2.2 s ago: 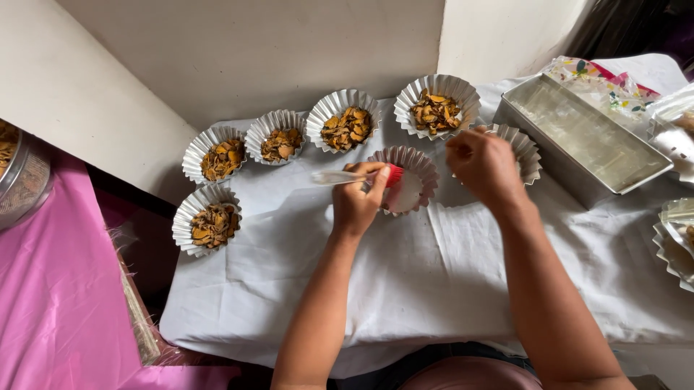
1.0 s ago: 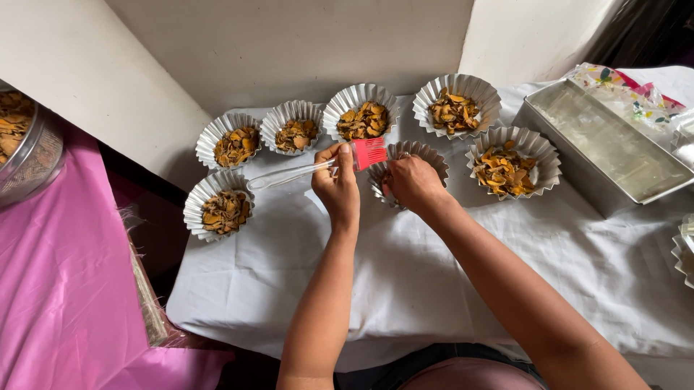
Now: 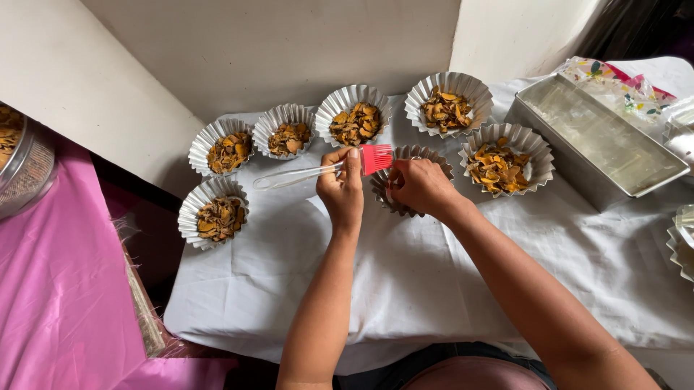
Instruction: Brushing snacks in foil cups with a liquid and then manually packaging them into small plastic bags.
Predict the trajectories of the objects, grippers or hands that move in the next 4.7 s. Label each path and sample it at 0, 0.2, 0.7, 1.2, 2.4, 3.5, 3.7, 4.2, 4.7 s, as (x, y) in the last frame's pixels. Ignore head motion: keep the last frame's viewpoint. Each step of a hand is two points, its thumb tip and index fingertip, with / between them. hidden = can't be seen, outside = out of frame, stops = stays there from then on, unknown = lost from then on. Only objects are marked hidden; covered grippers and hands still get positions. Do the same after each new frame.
red silicone brush with clear handle: (325, 169) (308, 175) (342, 186) (349, 173) (323, 169) (333, 166) (349, 170) (340, 171) (334, 169)
left hand: (354, 151)/(353, 152) (331, 152)/(331, 152) (373, 164)/(366, 159) (381, 162)/(376, 163) (352, 150)/(349, 150) (359, 151)/(358, 152) (379, 153)/(373, 153) (371, 156)/(368, 152) (365, 149)/(360, 149)
right hand: (395, 190)/(394, 182) (401, 172)/(398, 161) (422, 152)/(421, 144) (499, 162)/(497, 153) (400, 195)/(394, 178) (408, 169)/(406, 163) (416, 161)/(415, 155) (514, 167)/(531, 158) (397, 197)/(397, 182)

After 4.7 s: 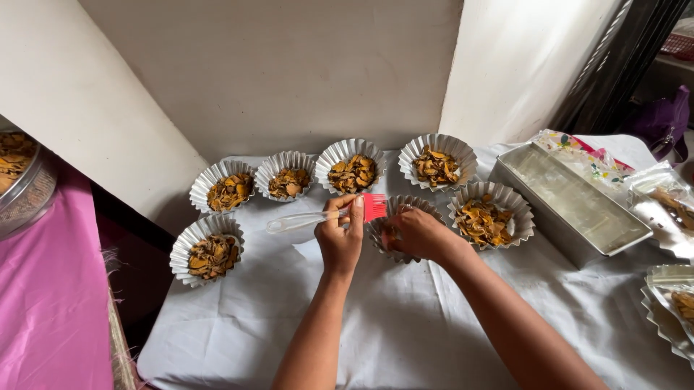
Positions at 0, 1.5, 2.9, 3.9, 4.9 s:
red silicone brush with clear handle: (330, 216) (332, 215) (328, 212) (318, 215) (195, 191)
left hand: (360, 199)/(355, 198) (366, 202)/(360, 202) (359, 201)/(356, 199) (343, 200)/(345, 194) (199, 211)/(187, 199)
right hand: (388, 246)/(388, 231) (474, 205)/(475, 198) (446, 206)/(440, 209) (433, 214)/(432, 216) (429, 224)/(428, 222)

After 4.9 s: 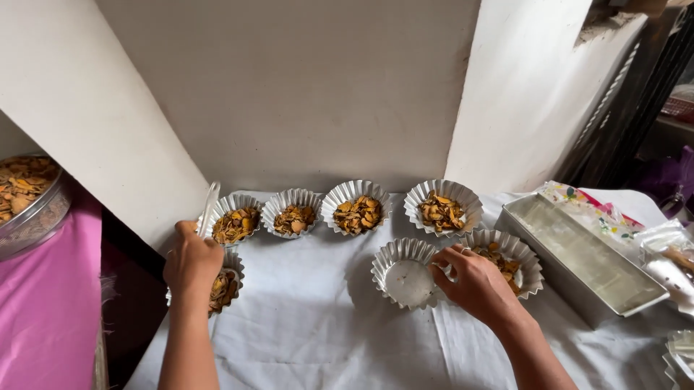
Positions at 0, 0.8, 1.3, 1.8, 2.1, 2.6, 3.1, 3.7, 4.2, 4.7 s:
red silicone brush with clear handle: (204, 222) (200, 240) (191, 282) stops
empty fluted metal cup: (409, 273) (409, 273) (410, 270) (381, 262) (380, 258) stops
fluted metal cup of snacks: (502, 265) (502, 265) (495, 259) (491, 261) (490, 255) stops
small clear plastic bag: (670, 265) (670, 265) (670, 265) (670, 265) (670, 265) (645, 242) (472, 261) (457, 230) (451, 263) (460, 268)
left hand: (205, 242)/(196, 229) (197, 257)/(184, 254) (397, 307)/(386, 274) (380, 298)/(363, 290) (399, 304)/(370, 281) (463, 307)/(451, 292) (452, 294)/(428, 251) (428, 275)/(394, 229) (435, 283)/(413, 233) (434, 283)/(424, 277)
right hand: (434, 269)/(433, 267) (447, 263)/(447, 255) (477, 305)/(486, 295) (471, 308)/(474, 306) (558, 241)/(571, 227) (589, 237)/(588, 233) (498, 250)/(487, 253) (473, 248)/(505, 212) (432, 313)/(450, 238) (434, 313)/(449, 242)

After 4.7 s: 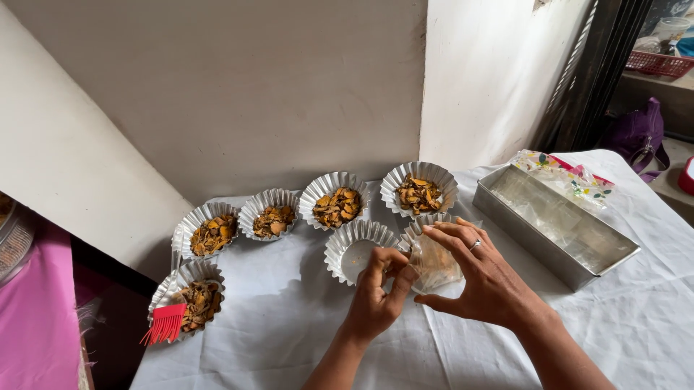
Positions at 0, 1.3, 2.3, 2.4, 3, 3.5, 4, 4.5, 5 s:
empty fluted metal cup: (359, 252) (357, 250) (298, 266) stops
fluted metal cup of snacks: (437, 251) (437, 251) (397, 256) stops
small clear plastic bag: (434, 260) (486, 222) (462, 235) (455, 238) (444, 246) (442, 243) (438, 245) (432, 247) (431, 247)
handful of brown snack chips: hidden hidden hidden hidden hidden (384, 238) (391, 236) (402, 239) (410, 231)
left hand: (414, 273)/(404, 269) (380, 282)/(368, 279) (387, 297)/(374, 273) (402, 302)/(374, 274) (383, 273)/(390, 255) (384, 239)/(388, 225) (399, 234)/(397, 221) (410, 236)/(408, 225) (406, 234)/(412, 208)
right hand: (419, 303)/(426, 230) (469, 241)/(490, 192) (445, 257)/(454, 207) (441, 264)/(447, 212) (434, 274)/(430, 217) (435, 268)/(435, 211) (427, 266)/(432, 207) (423, 269)/(427, 211) (423, 271)/(429, 210)

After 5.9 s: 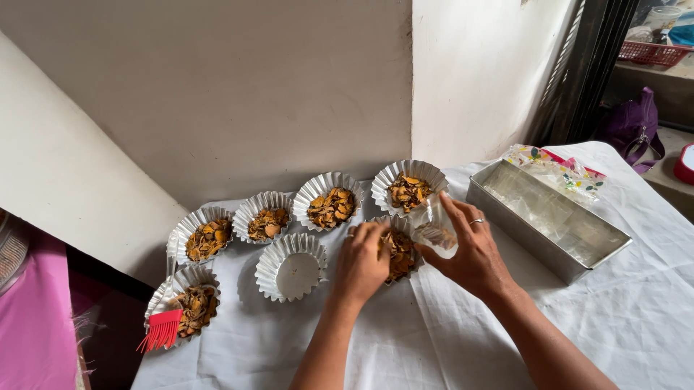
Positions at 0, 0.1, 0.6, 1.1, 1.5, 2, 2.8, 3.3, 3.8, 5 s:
small clear plastic bag: (434, 227) (438, 228) (430, 236) (433, 242) (427, 246) (421, 248) (425, 242) (423, 242) (419, 249) (430, 239)
handful of brown snack chips: hidden hidden (394, 251) (383, 233) (391, 239) (392, 244) (395, 240) hidden hidden hidden
left hand: (391, 240)/(388, 224) (414, 263)/(395, 237) (398, 266)/(393, 257) (386, 241)/(387, 229) (397, 248)/(396, 232) (403, 239)/(399, 227) (400, 237)/(400, 224) (417, 257)/(411, 240) (432, 274)/(418, 259) (379, 260)/(383, 255)
right hand: (423, 253)/(442, 192) (427, 249)/(448, 190) (419, 258)/(430, 198) (425, 264)/(427, 205) (419, 271)/(419, 210) (413, 272)/(413, 214) (414, 266)/(421, 206) (417, 265)/(421, 209) (424, 271)/(411, 221) (422, 260)/(423, 200)

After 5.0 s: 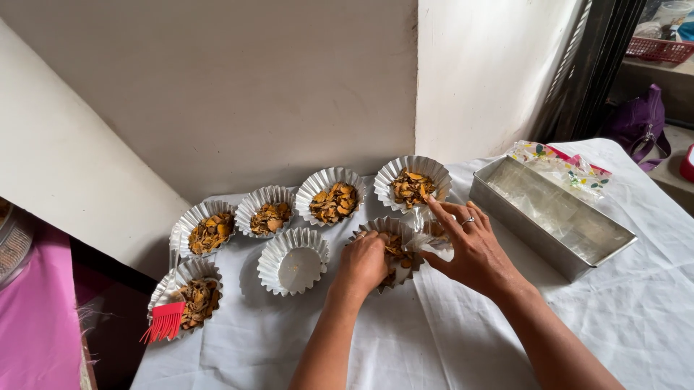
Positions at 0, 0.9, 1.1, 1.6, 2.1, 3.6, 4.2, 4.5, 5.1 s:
small clear plastic bag: (433, 235) (420, 245) (419, 245) (418, 242) (419, 241) (431, 231) (425, 234) (422, 236) (416, 244)
handful of brown snack chips: (390, 248) (384, 239) (381, 234) (397, 231) (399, 228) hidden hidden hidden hidden
handful of brown snack chips: hidden hidden hidden hidden hidden (387, 252) (390, 239) (382, 228) (388, 230)
left hand: (381, 255)/(385, 251) (390, 242)/(394, 230) (393, 232)/(386, 224) (393, 222)/(392, 203) (382, 217)/(386, 202) (373, 276)/(380, 259) (378, 251)/(385, 247) (378, 232)/(381, 224) (401, 227)/(389, 222)
right hand: (424, 256)/(426, 196) (422, 268)/(411, 216) (419, 270)/(415, 211) (406, 269)/(419, 207) (406, 261)/(424, 200) (419, 254)/(429, 196) (422, 257)/(425, 202) (421, 257)/(421, 204) (418, 264)/(413, 211)

